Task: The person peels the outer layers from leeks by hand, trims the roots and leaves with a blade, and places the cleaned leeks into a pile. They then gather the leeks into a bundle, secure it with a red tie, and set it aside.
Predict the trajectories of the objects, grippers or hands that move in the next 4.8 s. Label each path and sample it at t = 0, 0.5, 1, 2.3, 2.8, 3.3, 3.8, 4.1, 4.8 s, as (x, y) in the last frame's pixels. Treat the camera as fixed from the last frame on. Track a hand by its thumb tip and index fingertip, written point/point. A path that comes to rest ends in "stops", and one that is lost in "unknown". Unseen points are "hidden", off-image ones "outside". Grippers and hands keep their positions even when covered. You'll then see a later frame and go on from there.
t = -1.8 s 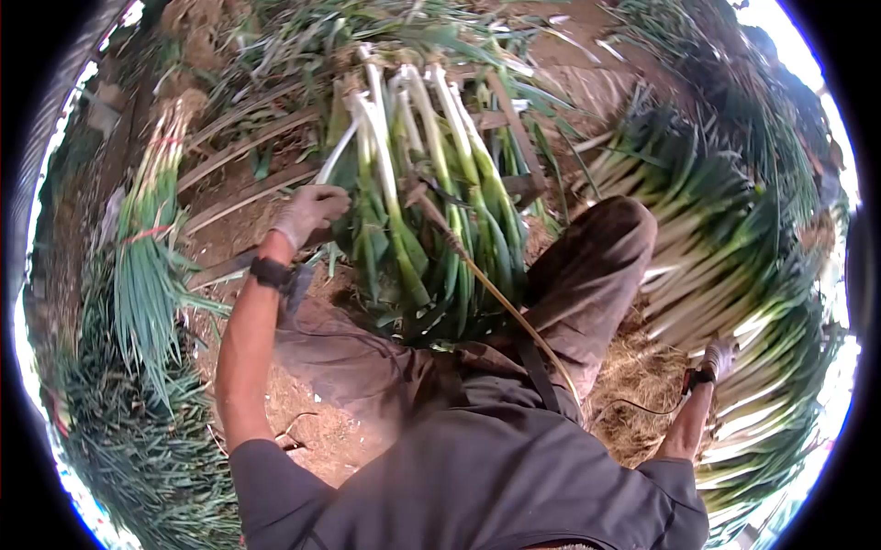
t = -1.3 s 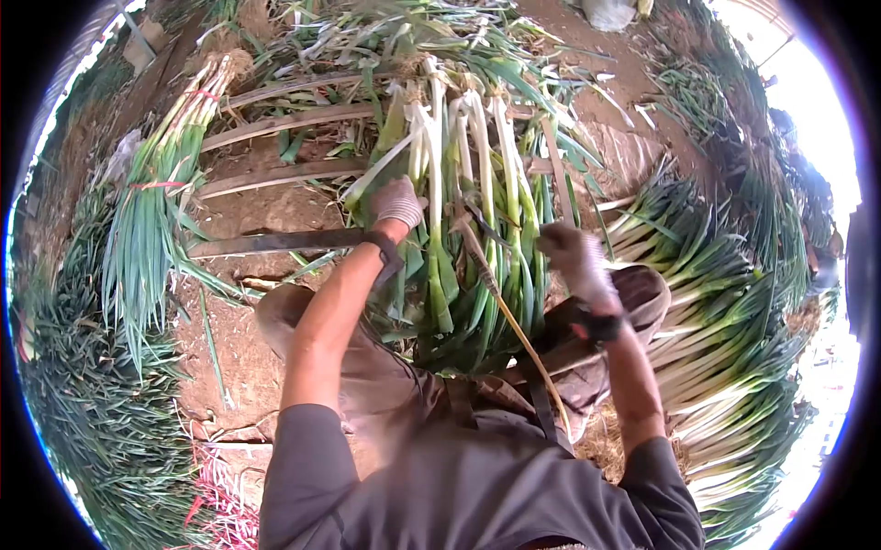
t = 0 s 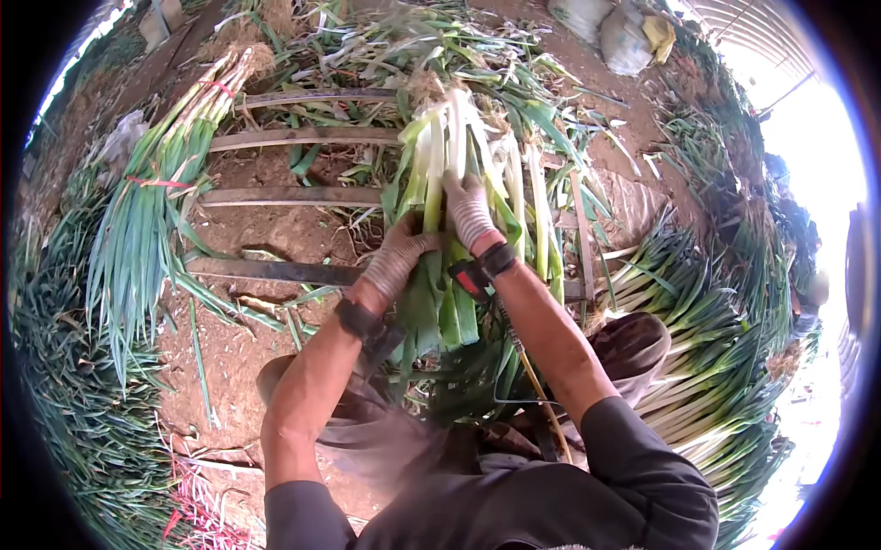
bunch of leeks: (438, 213) (402, 213) (381, 183) (443, 233) (497, 238) (527, 288) (548, 301) (558, 312) (630, 291)
handful of leek peelings: hidden hidden hidden hidden hidden hidden hidden (373, 159) (324, 35)
left hand: (446, 236)/(443, 215) (415, 222)/(401, 212) (392, 201)/(371, 182) (450, 265)/(422, 245) (472, 250)/(450, 240) (468, 205)/(478, 140) (517, 187)/(508, 154) (317, 73)/(323, 79) outside
right hand: (444, 173)/(448, 182) (459, 198)/(461, 200) (465, 163)/(468, 159) (457, 228)/(452, 238) (493, 258)/(495, 239) (531, 363)/(515, 330) (550, 366)/(525, 337) (555, 374)/(545, 336) (615, 307)/(606, 298)

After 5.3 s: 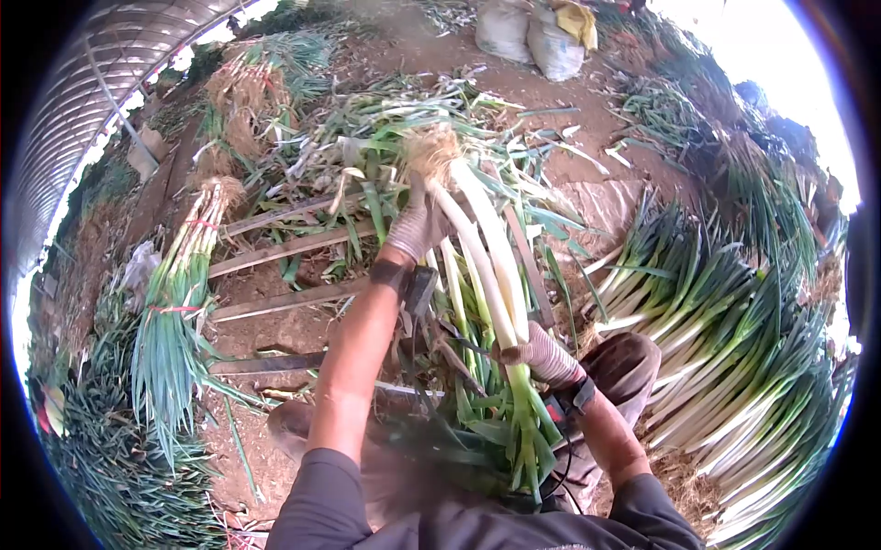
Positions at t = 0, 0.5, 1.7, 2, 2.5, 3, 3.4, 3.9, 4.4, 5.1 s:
bunch of leeks: (507, 313) (441, 338) (360, 246) (224, 174) (402, 380) (332, 110) (436, 319) (443, 316) (404, 342) (145, 316)
left hand: (408, 171)/(462, 180) (268, 188)/(265, 180) (384, 172)/(360, 134) (248, 102)/(224, 52) (442, 389)/(447, 324) (355, 309)/(316, 252) (438, 358)/(445, 361) (452, 318)/(467, 319) (393, 331)/(425, 326) (77, 417)/(68, 345)
right hand: (501, 359)/(497, 350) (455, 393)/(446, 368) (360, 324)/(388, 272) (406, 308)/(439, 187) (453, 320)/(448, 313) (496, 154)/(515, 122) (442, 374)/(458, 383) (472, 420)/(486, 393) (473, 429)/(470, 386) (335, 196)/(293, 169)

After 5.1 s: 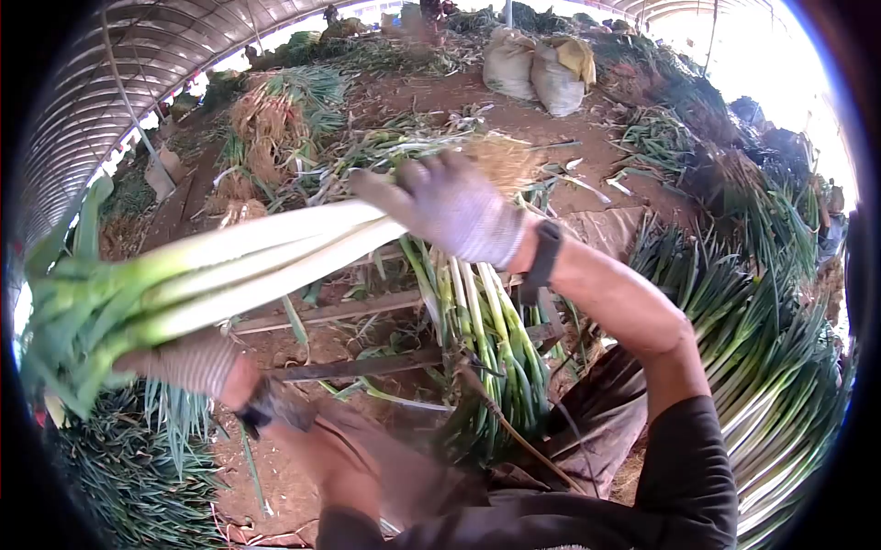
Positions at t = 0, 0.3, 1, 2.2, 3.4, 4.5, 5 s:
bunch of leeks: (227, 272) (264, 253) (479, 279) (806, 410) hidden hidden hidden
bunch of leeks: (482, 330) (482, 330) (482, 330) (482, 330) (480, 332) (427, 300) (441, 312)
left hand: (117, 364)/(117, 302) (200, 264)/(213, 252) (465, 322)/(469, 340) (675, 278)/(673, 268) (476, 336)/(464, 328) (416, 306)/(416, 313) (427, 323)/(422, 322)
right hand: (397, 197)/(370, 173) (406, 227)/(385, 200) (492, 343)/(497, 345) (761, 470)/(766, 471) (496, 332)/(503, 333) (435, 325)/(436, 309) (429, 348)/(429, 339)

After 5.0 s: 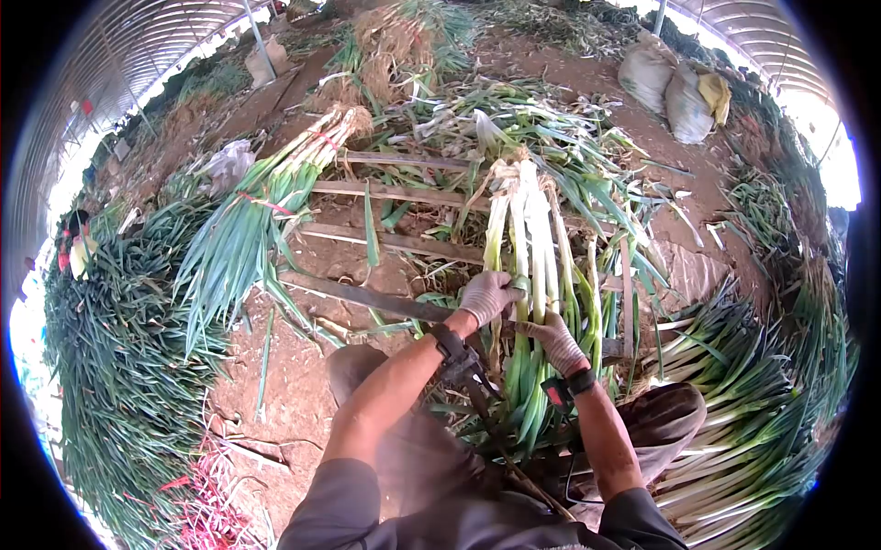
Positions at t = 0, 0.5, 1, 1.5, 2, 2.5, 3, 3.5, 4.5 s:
bunch of leeks: (534, 289) (556, 303) (526, 308) (521, 303) (515, 297) (501, 295) (521, 297) (524, 312) (533, 317)
left hand: (524, 296)/(517, 292) (470, 236)/(464, 239) (543, 324)/(545, 316) (540, 321)/(537, 315) (535, 314)/(536, 300) (522, 299)/(519, 292) (533, 300)/(532, 293) (535, 308)/(538, 306) (541, 316)/(542, 312)
right hand: (517, 323)/(518, 313) (544, 315)/(545, 317) (538, 308)/(537, 303) (570, 284)/(573, 289) (534, 278)/(535, 273) (569, 282)/(579, 283) (552, 300)/(555, 299) (579, 332)/(578, 329) (569, 340)/(578, 323)

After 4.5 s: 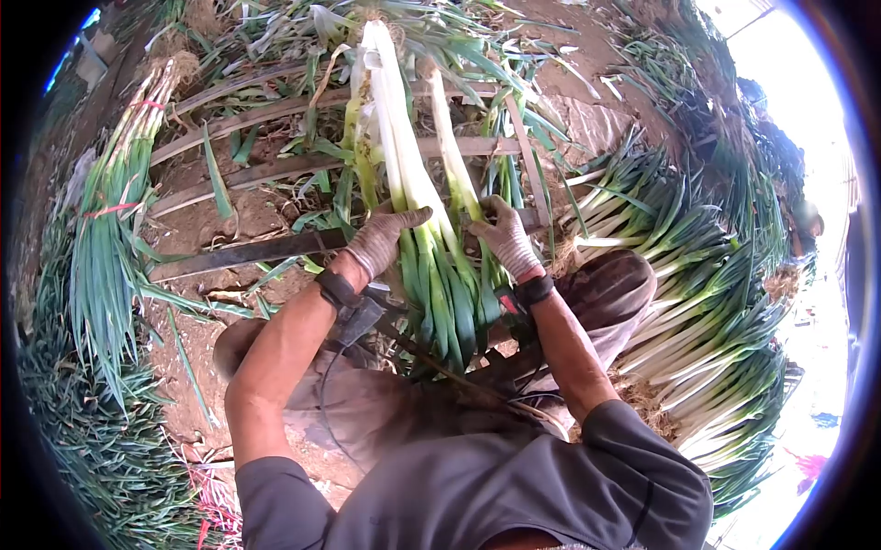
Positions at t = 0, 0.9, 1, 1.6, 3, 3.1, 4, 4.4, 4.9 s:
bunch of leeks: (423, 206) (418, 201) (420, 203) (427, 193) (427, 231) (465, 220) (472, 234) (451, 235) (510, 223)
handful of leek peelings: hidden hidden hidden hidden (238, 84) (134, 93) (186, 54) (406, 123) (217, 92)
left hand: (427, 211)/(428, 204) (426, 214)/(429, 200) (426, 214)/(428, 203) (448, 252)/(447, 235) (201, 44)/(198, 53) (117, 38)/(126, 52) (183, 7)/(193, 10) (404, 119)/(394, 87) (233, 75)/(219, 52)
right hand: (472, 226)/(477, 203) (468, 192)/(461, 189) (469, 197)/(463, 197) (411, 220)/(422, 185) (443, 304)/(443, 259) (458, 283)/(459, 249) (463, 293)/(468, 263) (442, 282)/(451, 244) (484, 266)/(488, 250)

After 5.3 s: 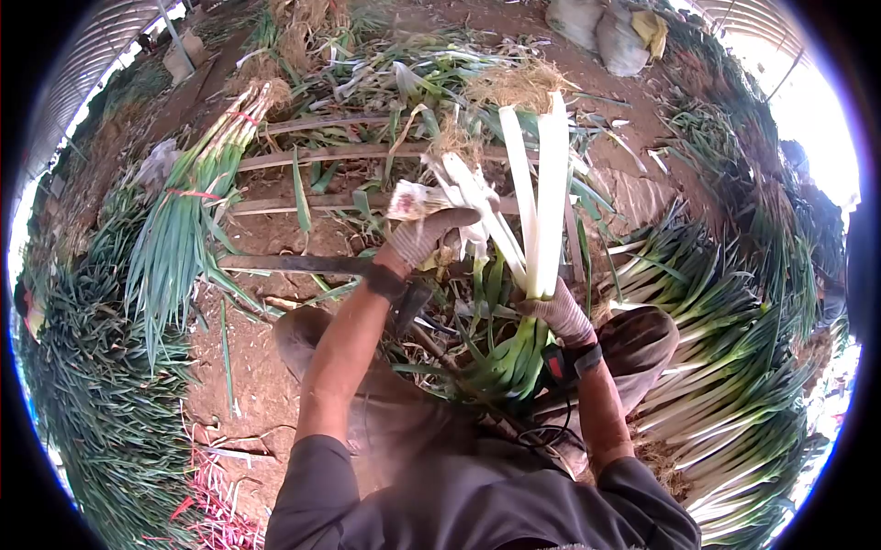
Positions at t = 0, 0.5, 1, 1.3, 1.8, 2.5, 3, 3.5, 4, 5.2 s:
bunch of leeks: (540, 268) (596, 267) (595, 257) (584, 264) (546, 252) (483, 217) (471, 240) (199, 39) (426, 224) (489, 225)
handful of leek peelings: (424, 213) (240, 81) (393, 35) (460, 56) hidden hidden hidden hidden hidden hidden
left hand: (472, 213)/(467, 221) (239, 56)/(240, 47) (395, 9)/outside (557, 204)/(545, 206) (441, 42)/(446, 56) (508, 191)/(486, 162) (506, 175)/(489, 139) unknown
right hand: (518, 308)/(519, 284) (579, 279)/(574, 276) (571, 281)/(572, 279) (563, 282)/(565, 281) (527, 305)/(532, 285) (460, 264)/(500, 207) (440, 222)/(504, 155) (597, 182)/(611, 159) (534, 309)/(551, 247) (634, 239)/(635, 217)

